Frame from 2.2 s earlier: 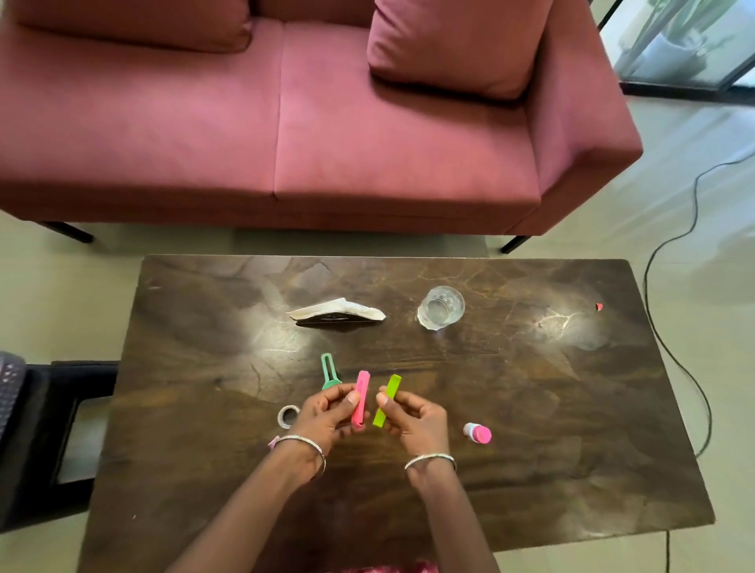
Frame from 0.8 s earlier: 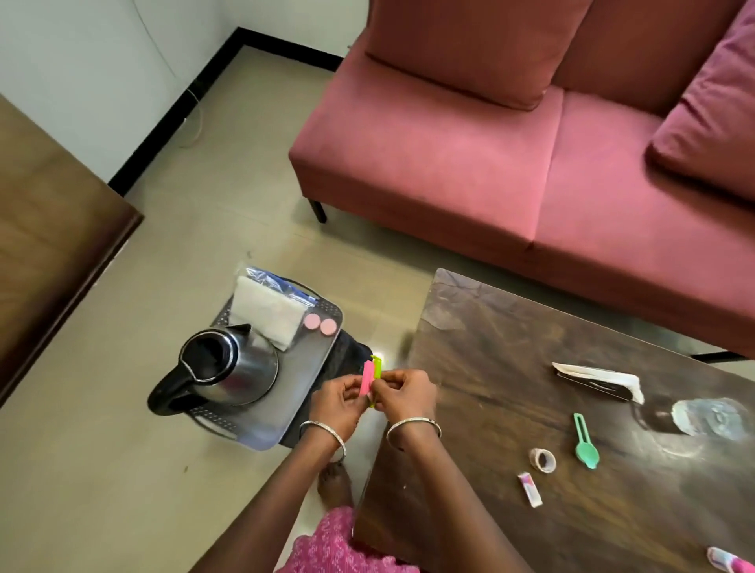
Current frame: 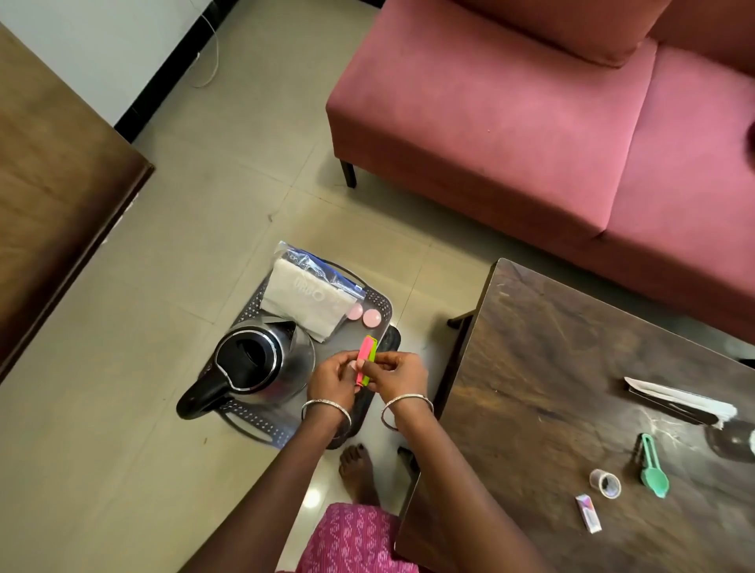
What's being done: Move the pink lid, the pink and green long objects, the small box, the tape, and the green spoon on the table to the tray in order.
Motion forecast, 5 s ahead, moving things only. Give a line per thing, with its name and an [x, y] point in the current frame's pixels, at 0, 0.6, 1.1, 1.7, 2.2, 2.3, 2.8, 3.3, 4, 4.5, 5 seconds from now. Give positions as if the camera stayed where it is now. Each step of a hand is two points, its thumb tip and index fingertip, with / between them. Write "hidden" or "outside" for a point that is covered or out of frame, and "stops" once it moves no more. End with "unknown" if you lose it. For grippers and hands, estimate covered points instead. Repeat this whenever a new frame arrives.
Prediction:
long pink clip: [365, 356] [352, 342] [362, 341] stops
long green clip: [372, 358] [359, 343] stops
small white and pink box: [589, 513] [589, 513] [589, 513] [589, 513] [589, 513] [589, 513] [589, 513] [589, 513] [589, 513] [616, 520] [620, 514]
left hand: [354, 364]/[366, 357] [354, 356]/[352, 350] [360, 352]/[357, 348] [366, 353]/[360, 348] [362, 363]/[357, 352] [361, 361]/[353, 353] [408, 381]/[408, 394] [578, 490]/[578, 500] [616, 550]/[591, 502] [634, 548]/[624, 515] [639, 545]/[634, 507]
right hand: [354, 363]/[363, 362] [363, 350]/[357, 348] [409, 364]/[404, 362] [408, 375]/[401, 371] [413, 384]/[406, 380] [418, 386]/[411, 382] [459, 415]/[453, 411] [615, 513]/[615, 509] [731, 570]/[727, 558] outside outside

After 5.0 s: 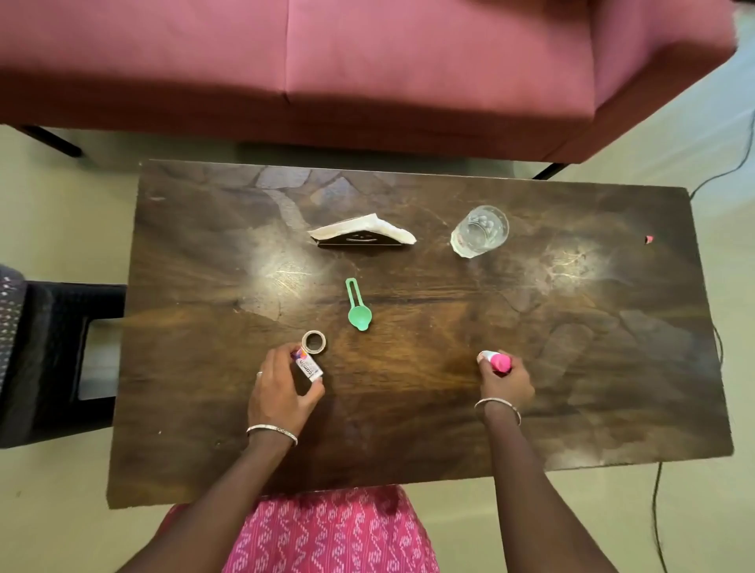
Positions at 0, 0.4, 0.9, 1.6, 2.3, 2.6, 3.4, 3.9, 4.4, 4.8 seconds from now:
small white and pink box: [307, 364] [256, 376] [25, 382] outside outside stops
small bottle with pink lid: [497, 362] [383, 360] [131, 343] [5, 347] outside outside outside stops
left hand: [317, 384]/[301, 352] [261, 402]/[246, 364] [5, 408]/outside outside outside outside outside outside [122, 391]/[133, 380] [272, 367]/[276, 353]
right hand: [480, 358]/[493, 357] [357, 362]/[376, 358] [76, 358]/[100, 344] outside outside outside outside [13, 369]/[10, 364] [193, 395]/[191, 393] [356, 371]/[353, 366]

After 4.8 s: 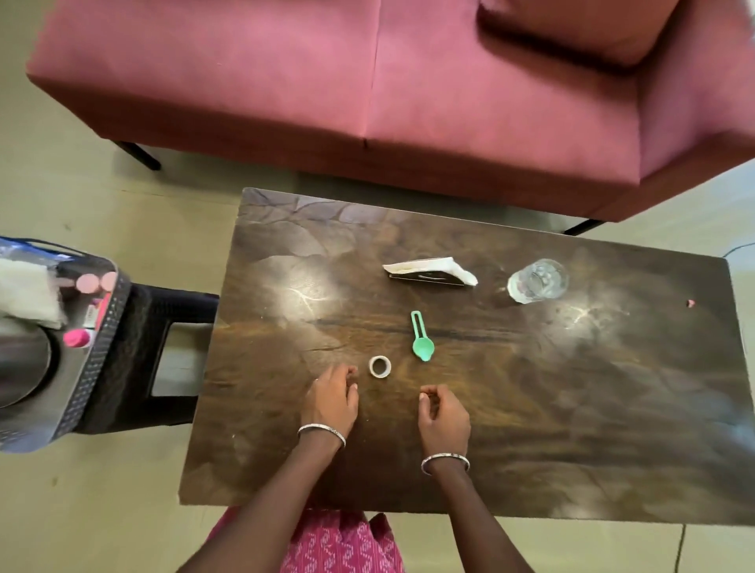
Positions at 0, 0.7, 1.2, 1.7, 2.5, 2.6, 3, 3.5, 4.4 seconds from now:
small tape roll: [380, 366] [367, 365] [289, 381] [93, 386] [69, 367] stops
green measuring spoon: [421, 339] [412, 345] [347, 372] [195, 367] [124, 386] [124, 382] [87, 358] [36, 341] [57, 348]
left hand: [354, 386]/[356, 374] [367, 373]/[363, 354] [294, 398]/[290, 371] [101, 409]/[87, 377] [71, 379]/[64, 355] [69, 377]/[66, 351] [43, 389]/[48, 370] [16, 368]/[19, 363] [38, 366]/[35, 362]
right hand: [426, 398]/[423, 394] [414, 352]/[419, 348] [352, 385]/[346, 375] [194, 353]/[190, 364] [86, 386]/[118, 375] [84, 383]/[121, 370] [49, 353]/[63, 350] outside/[26, 344] [32, 332]/[26, 334]

